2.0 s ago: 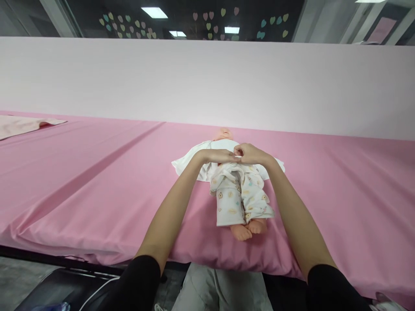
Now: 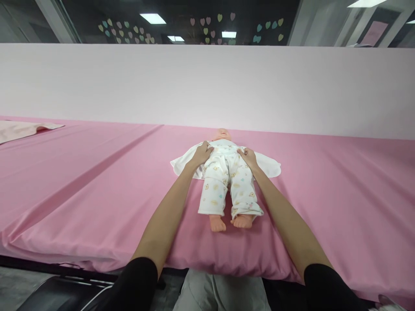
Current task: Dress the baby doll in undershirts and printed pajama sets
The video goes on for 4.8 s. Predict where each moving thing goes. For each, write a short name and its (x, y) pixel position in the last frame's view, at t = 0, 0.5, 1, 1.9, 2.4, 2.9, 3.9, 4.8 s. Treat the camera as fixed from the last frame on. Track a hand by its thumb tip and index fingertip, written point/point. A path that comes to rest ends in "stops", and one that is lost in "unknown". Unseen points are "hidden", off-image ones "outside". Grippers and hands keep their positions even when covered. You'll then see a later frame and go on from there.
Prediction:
printed pajama pants: (228, 180) (224, 182) (222, 185) (224, 183) (225, 181) (227, 179) (222, 192) (222, 188)
right hand: (238, 150)/(244, 154) (237, 149)/(243, 155) (231, 151)/(226, 161) (241, 152)/(232, 152) unknown

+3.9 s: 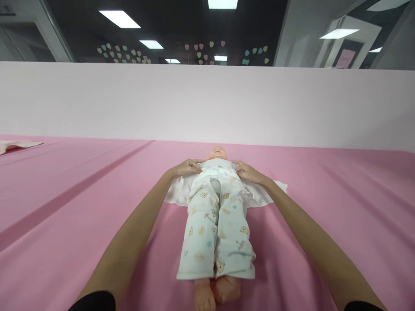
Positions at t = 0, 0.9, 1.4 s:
left hand: (204, 172)/(201, 175) (203, 163)/(203, 167) (202, 165)/(201, 167)
right hand: (236, 173)/(234, 179) (235, 166)/(235, 169) (235, 164)/(237, 169)

